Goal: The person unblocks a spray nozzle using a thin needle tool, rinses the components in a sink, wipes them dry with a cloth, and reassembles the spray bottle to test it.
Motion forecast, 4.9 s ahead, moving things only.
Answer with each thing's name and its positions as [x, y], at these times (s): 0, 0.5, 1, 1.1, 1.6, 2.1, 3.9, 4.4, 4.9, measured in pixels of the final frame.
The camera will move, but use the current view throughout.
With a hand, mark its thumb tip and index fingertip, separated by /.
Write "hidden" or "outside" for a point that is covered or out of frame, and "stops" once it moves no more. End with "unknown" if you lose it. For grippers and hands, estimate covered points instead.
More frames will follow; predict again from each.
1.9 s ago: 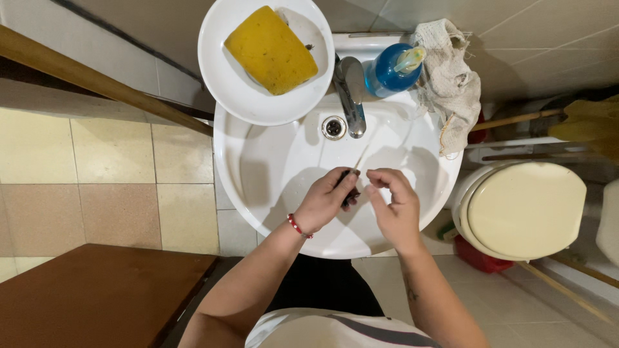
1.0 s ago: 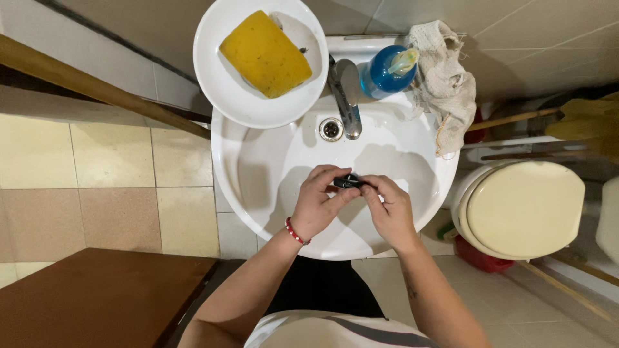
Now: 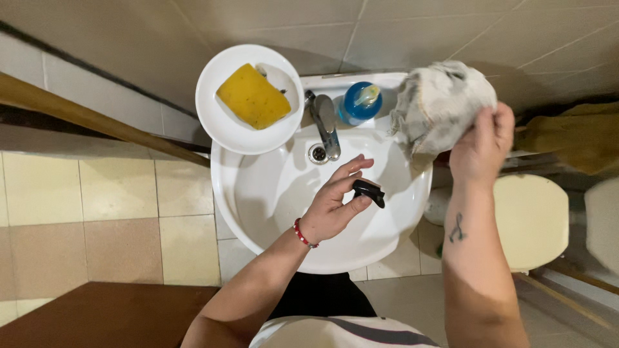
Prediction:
black trigger spray head: [368, 191] [443, 225] [430, 233] [421, 230] [309, 201] [197, 204] outside outside outside
off-white cloth rag: [443, 104] [478, 189] [438, 203] [426, 203] [380, 226] [159, 293] outside outside outside
left hand: [369, 203]/[379, 193] [442, 232]/[464, 219] [433, 249]/[442, 238] [423, 247]/[430, 239] [313, 213]/[321, 181] [197, 211]/[209, 200] outside outside outside
right hand: [484, 116]/[483, 118] [479, 193]/[469, 151] [412, 171]/[417, 171] [395, 175]/[404, 170] [421, 160]/[389, 156] [242, 218]/[249, 200] outside outside outside

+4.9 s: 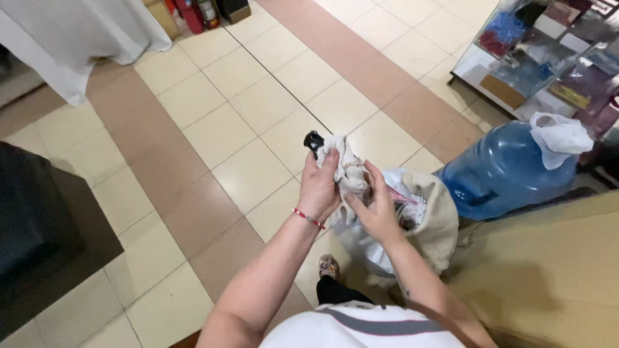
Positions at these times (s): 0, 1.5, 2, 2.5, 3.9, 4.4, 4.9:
black trigger spray head: [313, 142] [395, 70] [385, 81] [383, 78] [444, 124] [431, 112] [368, 62]
off-white cloth rag: [346, 171] [374, 98] [369, 106] [355, 109] [420, 159] [420, 136] [355, 82]
brown wooden door: [186, 342] hidden hidden outside hidden outside outside
left hand: [336, 159]/[332, 153] [382, 87]/[398, 86] [370, 104]/[388, 96] [368, 101]/[382, 96] [439, 155]/[449, 142] [427, 140]/[439, 128] [354, 93]/[375, 85]

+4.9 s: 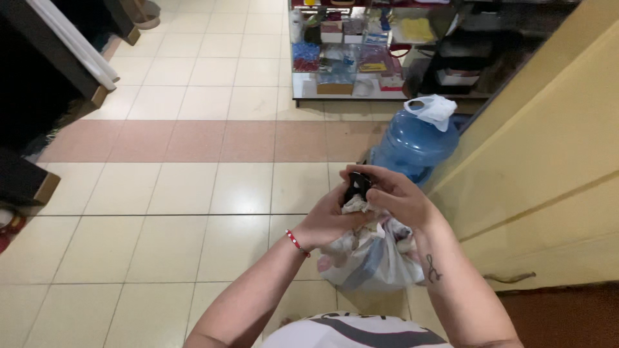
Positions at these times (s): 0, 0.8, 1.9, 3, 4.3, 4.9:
black trigger spray head: [357, 186] [299, 86] outside outside outside outside
off-white cloth rag: [357, 208] [286, 147] outside outside outside outside
left hand: [374, 219]/[373, 197] [299, 139]/[301, 138] [282, 1]/[300, 11] outside outside outside
right hand: [366, 200]/[353, 175] [313, 105]/[307, 89] outside outside outside outside

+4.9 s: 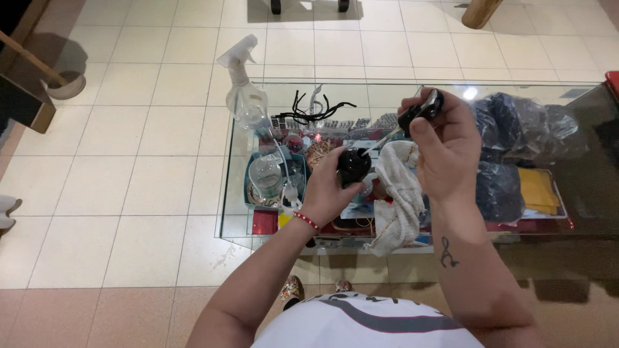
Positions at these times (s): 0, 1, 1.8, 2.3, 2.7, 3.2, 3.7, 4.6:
black trigger spray head: [422, 110] [370, 159] [353, 150] stops
off-white cloth rag: [399, 196] [399, 196] [399, 196] [409, 208] [462, 170] [455, 168] stops
black bottle: [353, 166] [353, 174] [342, 169] stops
clear bottle with teal label: [266, 175] [266, 175] [266, 175] [266, 175] [266, 175] [266, 175] [257, 177] [286, 190]
white trigger spray head: [289, 198] [289, 198] [289, 198] [289, 198] [289, 198] [289, 198] [306, 201] [342, 209]
left hand: [362, 189]/[348, 153] [374, 196]/[355, 153] [359, 190]/[335, 155] [357, 190]/[329, 153] [359, 201]/[326, 161] [278, 199]/[240, 172] [274, 192]/[248, 162] [294, 207]/[298, 175]
right hand: [418, 125]/[430, 97] [366, 182]/[375, 135] [372, 179]/[392, 139] [415, 220]/[409, 218] [478, 157]/[485, 165] [301, 229]/[298, 201] [305, 219]/[302, 196] [348, 227]/[328, 203]

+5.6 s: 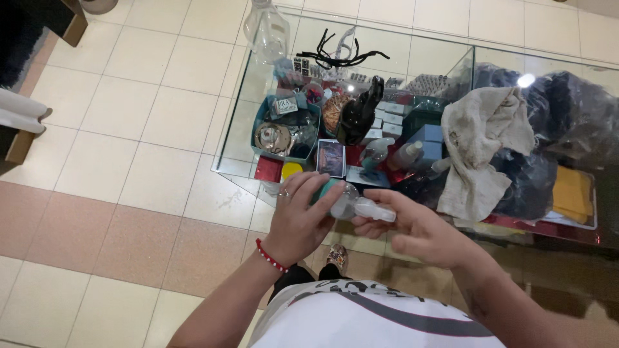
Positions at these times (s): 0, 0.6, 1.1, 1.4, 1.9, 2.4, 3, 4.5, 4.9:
clear bottle with teal label: [337, 198] [349, 245] [282, 256] [279, 319] [290, 308] [296, 311] [305, 290] [268, 118] [288, 60]
white trigger spray head: [373, 210] [380, 236] [283, 243] [287, 294] [304, 284] [324, 286] [325, 281] [261, 93] [286, 28]
left hand: [335, 212]/[346, 189] [363, 268]/[358, 224] [295, 278]/[282, 233] [273, 344]/[297, 294] [288, 331]/[305, 283] [300, 343]/[314, 302] [317, 325]/[315, 275] [287, 143]/[258, 102] [303, 81]/[282, 57]
right hand: [387, 249]/[364, 199] [342, 251]/[348, 213] [301, 294]/[298, 254] [293, 309]/[281, 278] [305, 301]/[300, 282] [318, 288]/[304, 273] [317, 280]/[314, 262] [373, 267]/[389, 234] [423, 235]/[428, 209]

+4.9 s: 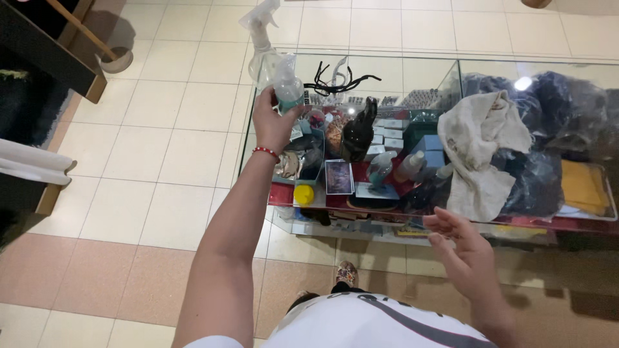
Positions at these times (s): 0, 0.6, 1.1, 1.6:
black trigger spray head: [368, 112] [368, 112] [357, 130] [321, 125]
black bottle: [356, 139] [356, 139] [346, 152] [286, 162]
left hand: [303, 112]/[282, 93] [334, 150]/[307, 119] [360, 176]/[348, 133] [306, 186]/[282, 147]
right hand: [435, 242]/[436, 217] [389, 174]/[398, 151] [342, 144]/[362, 132] [315, 147]/[328, 119]

